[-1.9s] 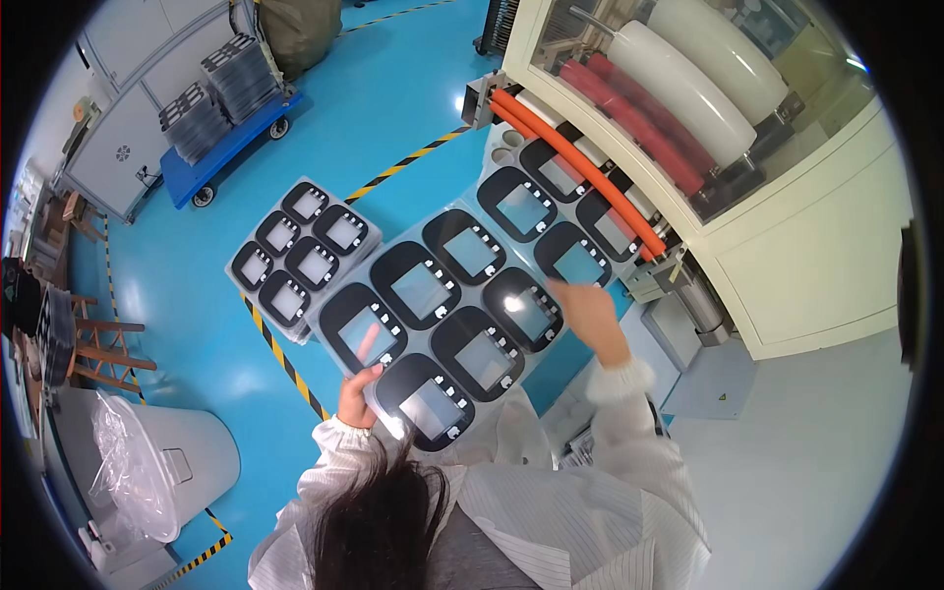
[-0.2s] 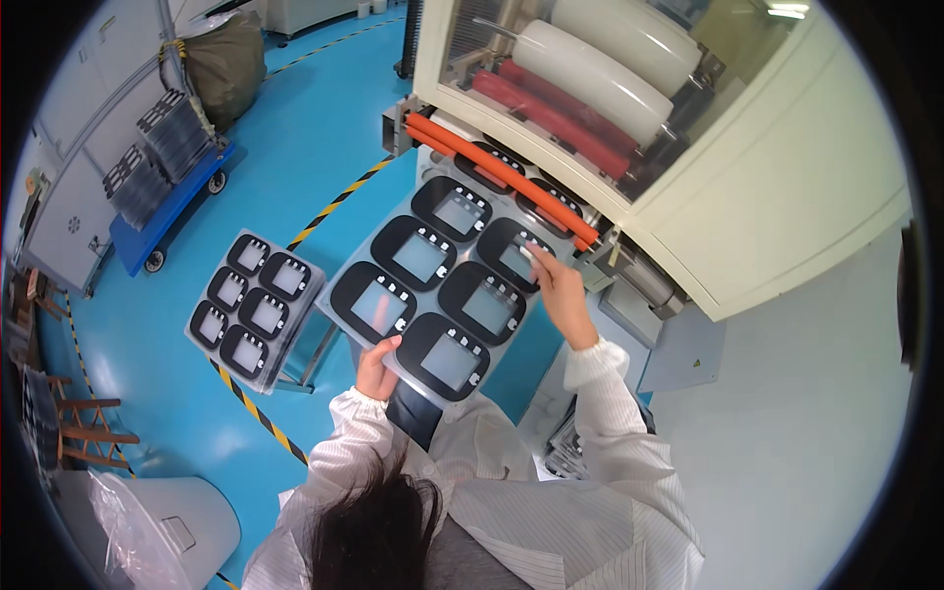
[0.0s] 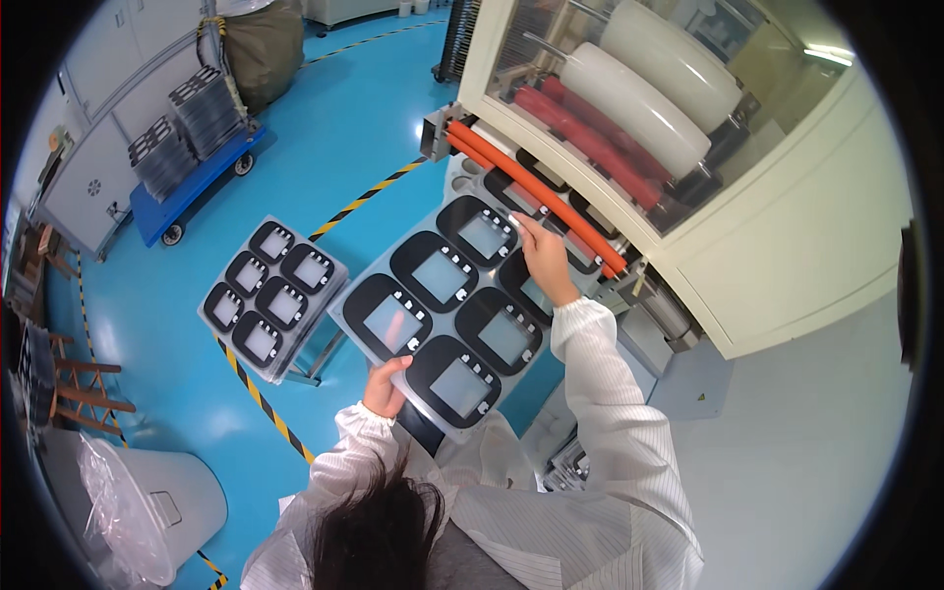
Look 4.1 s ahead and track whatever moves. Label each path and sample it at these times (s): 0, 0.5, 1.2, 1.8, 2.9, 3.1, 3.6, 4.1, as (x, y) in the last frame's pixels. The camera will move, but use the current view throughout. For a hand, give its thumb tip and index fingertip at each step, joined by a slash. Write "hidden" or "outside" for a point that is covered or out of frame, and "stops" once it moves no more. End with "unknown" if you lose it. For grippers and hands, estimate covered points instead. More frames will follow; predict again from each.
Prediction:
small craft knife: (513, 221) (453, 213) (580, 394) (575, 391) (540, 252) (497, 219) (446, 214) hidden
bunch of clear sheets with black printed panels: (457, 310) (429, 331) (412, 338) (491, 270) (461, 302) (451, 310) (431, 330) (402, 361)
left hand: (403, 358)/(414, 346) (382, 395)/(378, 347) (355, 381)/(359, 352) (438, 299)/(451, 297) (397, 354)/(410, 343) (385, 366)/(399, 357) (367, 388)/(378, 372) (334, 418)/(353, 404)
right hand: (522, 228)/(516, 213) (463, 216)/(456, 210) (597, 400)/(586, 396) (592, 399)/(584, 396) (548, 259)/(543, 244) (503, 224)/(497, 208) (462, 222)/(452, 211) (518, 316)/(504, 306)

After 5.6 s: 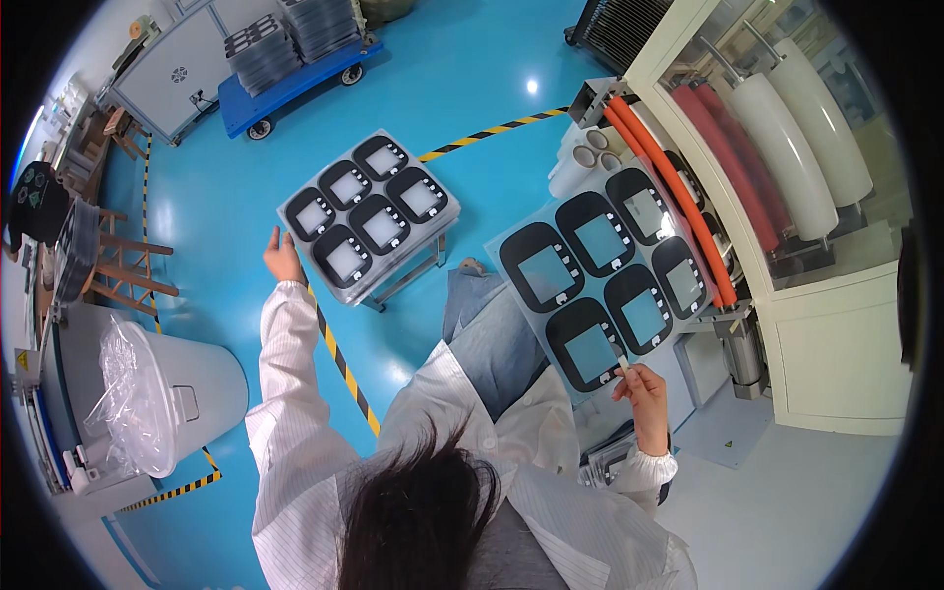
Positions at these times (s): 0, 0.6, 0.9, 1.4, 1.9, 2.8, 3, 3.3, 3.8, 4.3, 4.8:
small craft knife: (622, 361) (650, 306) (641, 233) (570, 202) (634, 369) (642, 377) (639, 375) (645, 327) (624, 201) (579, 192) (650, 383)
bunch of clear sheets with black printed panels: (612, 273) (635, 269) (603, 294) (572, 341) (541, 339) (644, 267) (640, 270) (615, 279) (607, 296) (590, 324) (562, 321)
left hand: (289, 235)/(278, 227) (514, 312)/(527, 283) (494, 327)/(494, 288) (467, 361)/(469, 315) (431, 359)/(437, 316) (560, 279)/(554, 249) (549, 289)/(545, 254) (521, 302)/(519, 267) (507, 323)/(503, 285) (482, 344)/(479, 300) (452, 344)/(452, 300)
right hand: (633, 368)/(618, 375) (660, 319)/(652, 313) (644, 245)/(643, 229) (580, 219)/(572, 200) (645, 377)/(636, 364) (656, 391)/(647, 376) (653, 390)/(643, 375) (651, 343)/(644, 322) (631, 211)/(627, 194) (592, 206)/(583, 191) (664, 389)/(653, 380)

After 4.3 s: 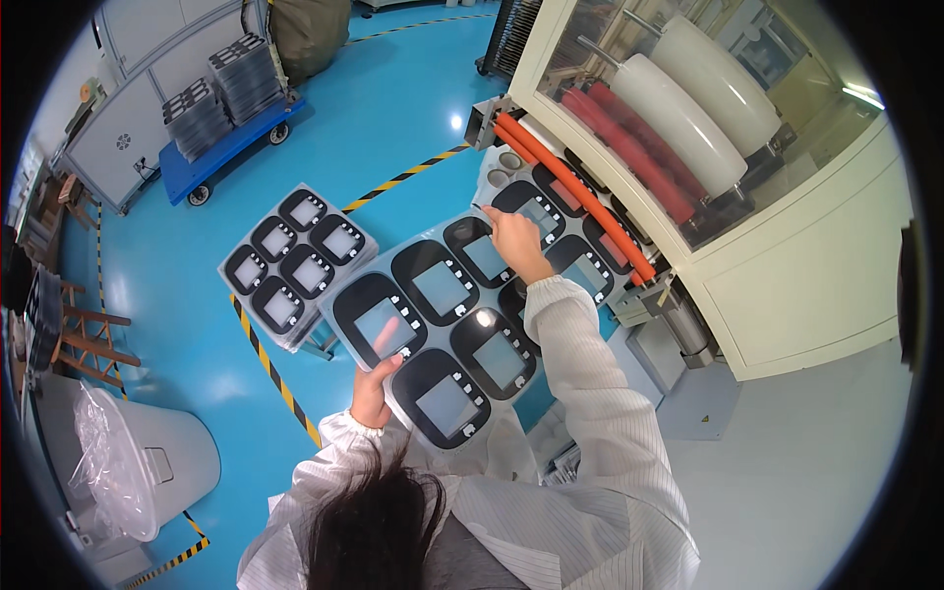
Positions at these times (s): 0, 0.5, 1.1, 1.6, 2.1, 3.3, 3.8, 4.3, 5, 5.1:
small craft knife: (482, 211) (586, 379) (593, 383) (583, 369) (576, 251) (585, 351) (598, 369) (603, 370) (578, 275) (576, 245)
bunch of clear sheets with black printed panels: (459, 320) (442, 326) (540, 252) (527, 269) (499, 289) (447, 325) (516, 268) (530, 254) (496, 285) (498, 285)
left hand: (399, 362)/(395, 324) (374, 366)/(374, 327) (487, 290)/(489, 277) (469, 304)/(465, 271) (443, 333)/(439, 293) (380, 378)/(379, 334) (451, 310)/(449, 276) (473, 283)/(484, 283) (431, 324)/(444, 316) (428, 326)/(444, 319)
right hand: (497, 222)/(487, 209) (601, 382)/(589, 376) (611, 397)/(596, 377) (601, 384)/(587, 365) (582, 265)/(577, 245) (600, 356)/(587, 345) (611, 380)/(600, 368) (614, 381)/(606, 367) (586, 289)/(583, 270) (582, 256)/(580, 239)

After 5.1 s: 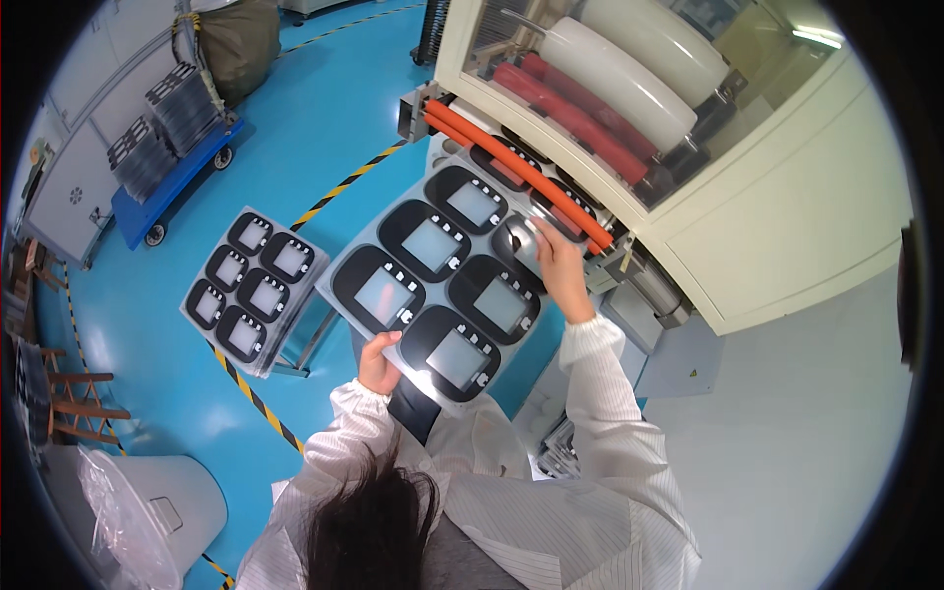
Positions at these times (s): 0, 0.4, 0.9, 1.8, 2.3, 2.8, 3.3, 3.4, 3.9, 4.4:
small craft knife: (531, 226) (462, 182) (429, 201) (570, 345) (530, 321) (523, 343) (507, 302) (523, 253) (438, 208) (411, 226)
bunch of clear sheets with black printed panels: (453, 280) (439, 299) (418, 325) (279, 281) (247, 278) (259, 278) (250, 286) stops
bunch of clear sheets with black printed panels: hidden (507, 214) (507, 214) (507, 214) (440, 256) (419, 266) (424, 289) (419, 297) (390, 348) (378, 388)
left hand: (390, 333)/(405, 323) (373, 355)/(387, 343) (355, 385)/(368, 367) (238, 322)/(243, 312) (206, 319)/(203, 313) (226, 316)/(199, 312) (376, 350)/(383, 313) (377, 353)/(381, 317) (366, 379)/(363, 337) (349, 410)/(345, 363)
right hand: (539, 236)/(534, 219) (470, 188)/(462, 176) (446, 211)/(433, 199) (577, 344)/(569, 352) (540, 326)/(527, 333) (537, 345)/(526, 349) (520, 310)/(514, 310) (525, 269)/(521, 265) (447, 216)/(439, 203) (423, 234)/(415, 226)

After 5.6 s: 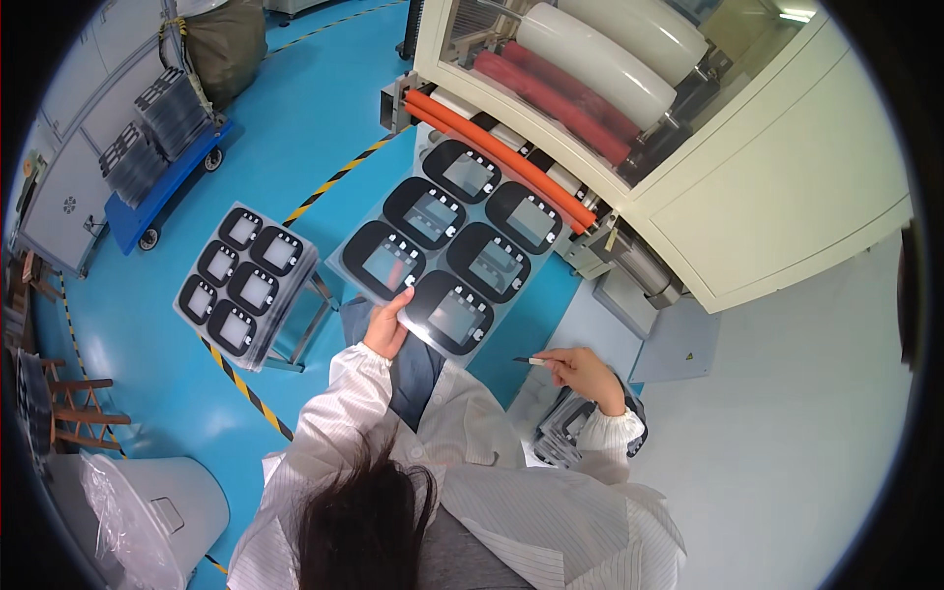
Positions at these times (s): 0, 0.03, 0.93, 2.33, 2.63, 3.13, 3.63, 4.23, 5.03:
small craft knife: (535, 361) (536, 362) (468, 187) (558, 362) (556, 357) (541, 345) (508, 224) (426, 177) (432, 247)
bunch of clear sheets with black printed panels: (450, 248) (451, 249) (423, 281) (451, 246) (464, 222) (450, 242) (431, 272) (413, 292) (383, 334)
left hand: (411, 289)/(409, 266) (410, 291)/(405, 266) (371, 338)/(374, 296) (414, 276)/(417, 255) (425, 261)/(433, 256) (405, 291)/(403, 272) (381, 329)/(378, 294) (360, 354)/(361, 327) (327, 397)/(333, 367)
right hand: (552, 360)/(540, 357) (551, 362)/(538, 359) (476, 193)/(469, 179) (573, 367)/(566, 363) (572, 363)/(565, 358) (557, 351)/(548, 345) (517, 234)/(510, 219) (434, 185)/(428, 173) (441, 254)/(435, 251)

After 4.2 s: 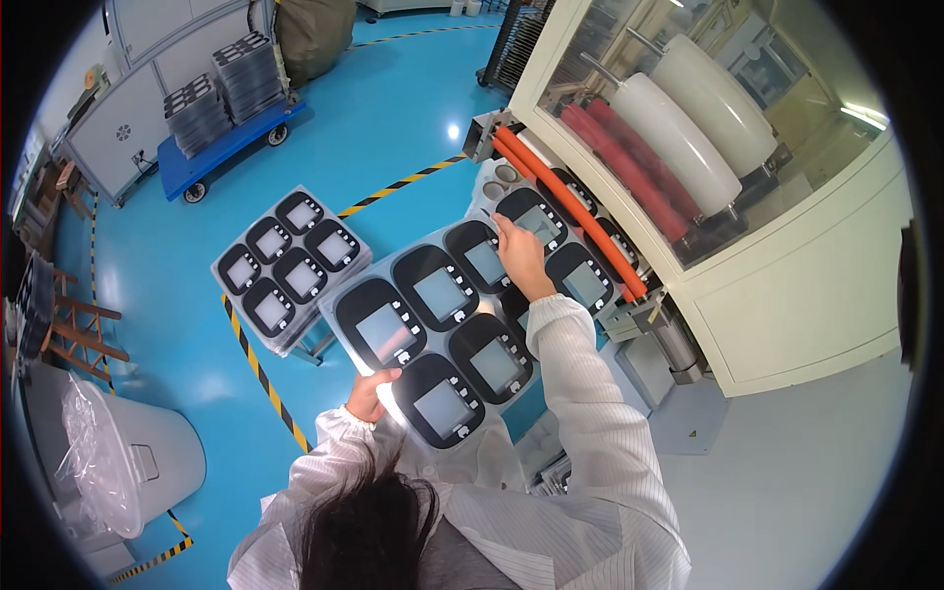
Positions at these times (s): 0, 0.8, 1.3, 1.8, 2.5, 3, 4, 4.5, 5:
small craft knife: (493, 220) (483, 287) (582, 405) (584, 396) (539, 228) (491, 221) (587, 384) (550, 353) (540, 372)
bunch of clear sheets with black printed panels: (457, 324) (420, 363) (494, 294) (520, 288) (485, 310) (463, 328) (333, 259) (280, 257) (289, 258)
clear sheet with black printed panels: hidden hidden hidden hidden (572, 255) (572, 255) (572, 255) (523, 279) (469, 288)
left hand: (397, 372)/(401, 346) (354, 404)/(364, 377) (410, 337)/(424, 332) (455, 320)/(464, 312) (421, 356)/(424, 328) (394, 375)/(400, 352) (289, 297)/(297, 285) (235, 290)/(235, 285) (248, 295)/(223, 287)
right hand: (499, 228)/(494, 216) (492, 296)/(485, 290) (600, 413)/(589, 402) (600, 409)/(589, 396) (546, 236)/(542, 222) (501, 229)/(495, 221) (599, 391)/(593, 396) (561, 360)/(547, 362) (551, 377)/(538, 382)

